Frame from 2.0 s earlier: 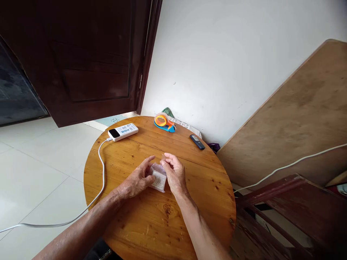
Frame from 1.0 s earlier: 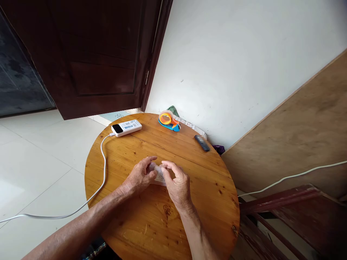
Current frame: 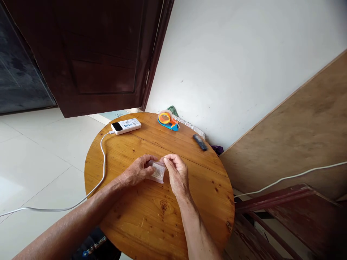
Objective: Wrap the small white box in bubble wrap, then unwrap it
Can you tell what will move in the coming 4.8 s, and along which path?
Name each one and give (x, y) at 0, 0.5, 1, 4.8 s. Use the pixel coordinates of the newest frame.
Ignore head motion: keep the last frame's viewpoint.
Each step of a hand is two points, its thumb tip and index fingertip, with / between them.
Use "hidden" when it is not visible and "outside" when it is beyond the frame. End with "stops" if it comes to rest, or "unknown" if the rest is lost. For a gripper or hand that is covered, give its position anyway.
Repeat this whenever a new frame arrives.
left hand: (153, 170)/(157, 160) (155, 167)/(157, 163) (153, 167)/(157, 161) (152, 165)/(153, 152)
right hand: (165, 157)/(164, 160) (161, 171)/(155, 172) (160, 177)/(153, 179) unknown

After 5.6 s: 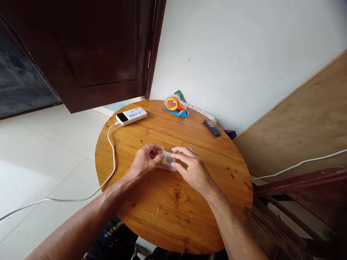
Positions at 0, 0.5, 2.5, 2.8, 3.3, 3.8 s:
pinkish bubble wrap sheet: (168, 161) (169, 159) (171, 161) (171, 161) (174, 156) (174, 157)
right hand: (175, 160)/(168, 157) (177, 145)/(174, 149) (180, 161)/(179, 166) (170, 153)/(173, 152) (191, 147)/(192, 155) (188, 148)/(188, 156)

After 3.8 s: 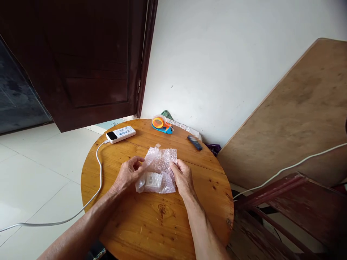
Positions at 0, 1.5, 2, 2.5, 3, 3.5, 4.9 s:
pinkish bubble wrap sheet: (158, 170) (158, 174) (152, 179) (147, 181) (150, 177) (148, 185) (149, 185)
left hand: (144, 167)/(145, 163) (146, 152)/(147, 150) (151, 201)/(142, 214) unknown
right hand: (170, 161)/(171, 169) (177, 159)/(176, 167) (177, 160)/(174, 166) (174, 165)/(174, 159) (172, 163)/(172, 155) (171, 161)/(172, 154) (173, 180)/(164, 172)

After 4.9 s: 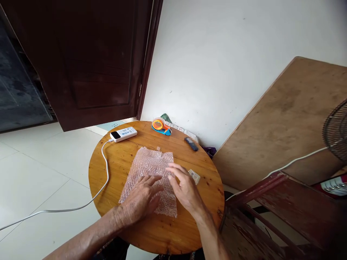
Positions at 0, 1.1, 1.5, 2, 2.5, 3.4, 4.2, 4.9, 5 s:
pinkish bubble wrap sheet: (150, 180) (150, 179) (147, 179) (146, 174) (151, 181) (152, 179) (153, 179) (150, 183) (150, 183)
small white box: (194, 177) (194, 177) (192, 179) (149, 180) (163, 172) (155, 175) (155, 176) (152, 178) (152, 178)
left hand: (156, 196)/(164, 191) (163, 209)/(163, 181) (161, 209)/(163, 182) (162, 191)/(161, 182) (150, 193)/(153, 179) (134, 197)/(141, 175) (139, 197)/(138, 203) (129, 206)/(138, 199) (129, 203)/(141, 196)
right hand: (172, 174)/(164, 168) (166, 171)/(161, 164) (190, 180)/(193, 170) (148, 183)/(150, 173) (158, 173)/(161, 167) (158, 181)/(157, 169) (157, 180)/(157, 169) (154, 185)/(154, 173) (154, 185)/(154, 173)

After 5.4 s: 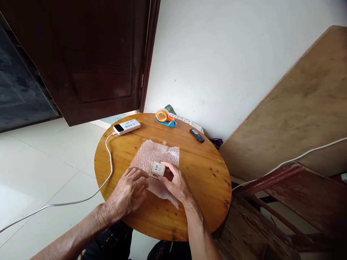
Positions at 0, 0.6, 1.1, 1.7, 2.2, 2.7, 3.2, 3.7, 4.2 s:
pinkish bubble wrap sheet: (156, 172) (159, 163) (156, 165) (155, 163) (153, 162) (153, 161) (162, 159) (163, 165) (162, 166)
left hand: (143, 186)/(148, 189) (153, 162)/(156, 162) (148, 167)/(151, 167) (150, 167)/(153, 167) (133, 165)/(133, 160) (135, 167)/(136, 168) (153, 172)/(156, 170) (153, 174)/(150, 177) (155, 175)/(156, 170)
right hand: (159, 175)/(159, 164) (167, 167)/(168, 170) (164, 171)/(166, 175) (165, 172)/(158, 171) (152, 178)/(147, 172) (149, 177)/(149, 176) (156, 180)/(150, 164) (173, 175)/(179, 168) (169, 172)/(179, 163)

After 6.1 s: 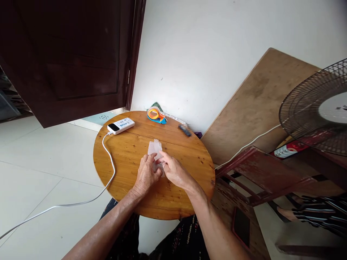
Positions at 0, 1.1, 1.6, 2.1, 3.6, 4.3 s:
pinkish bubble wrap sheet: (156, 155) (158, 153) (158, 154) (159, 155) (159, 168) (159, 167)
left hand: (157, 169)/(157, 155) (158, 169)/(161, 161) (156, 169)/(160, 161) (156, 169)/(159, 160) (157, 166)/(153, 167) (158, 168)/(154, 152)
right hand: (164, 165)/(157, 151) (156, 155)/(158, 151) (162, 154)/(161, 154) (159, 152)/(160, 151) (162, 165)/(161, 167) (161, 153)/(159, 155)

